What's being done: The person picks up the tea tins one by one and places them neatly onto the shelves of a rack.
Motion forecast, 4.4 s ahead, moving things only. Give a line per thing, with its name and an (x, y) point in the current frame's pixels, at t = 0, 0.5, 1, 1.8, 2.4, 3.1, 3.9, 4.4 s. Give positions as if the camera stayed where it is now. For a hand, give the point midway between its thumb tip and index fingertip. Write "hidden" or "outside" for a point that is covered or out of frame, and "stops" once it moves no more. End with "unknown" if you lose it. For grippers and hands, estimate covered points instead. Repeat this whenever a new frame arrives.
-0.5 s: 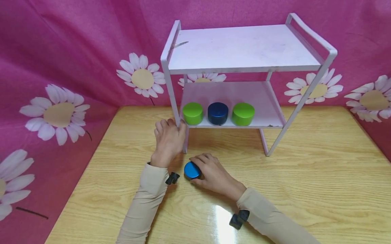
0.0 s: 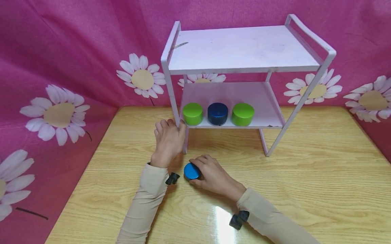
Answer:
round blue metal tea tin: (192, 171) (197, 169) (212, 156) (237, 144) (242, 143) (260, 135) (270, 123) (270, 120)
right hand: (193, 169) (197, 167) (212, 155) (234, 142) (239, 141) (255, 133) (267, 122) (266, 121)

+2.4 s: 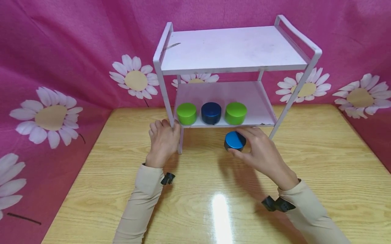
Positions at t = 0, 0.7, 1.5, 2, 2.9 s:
round blue metal tea tin: (235, 142) (252, 133) (262, 121) (262, 118) (260, 114)
right hand: (232, 139) (248, 131) (259, 120) (258, 120) (259, 114)

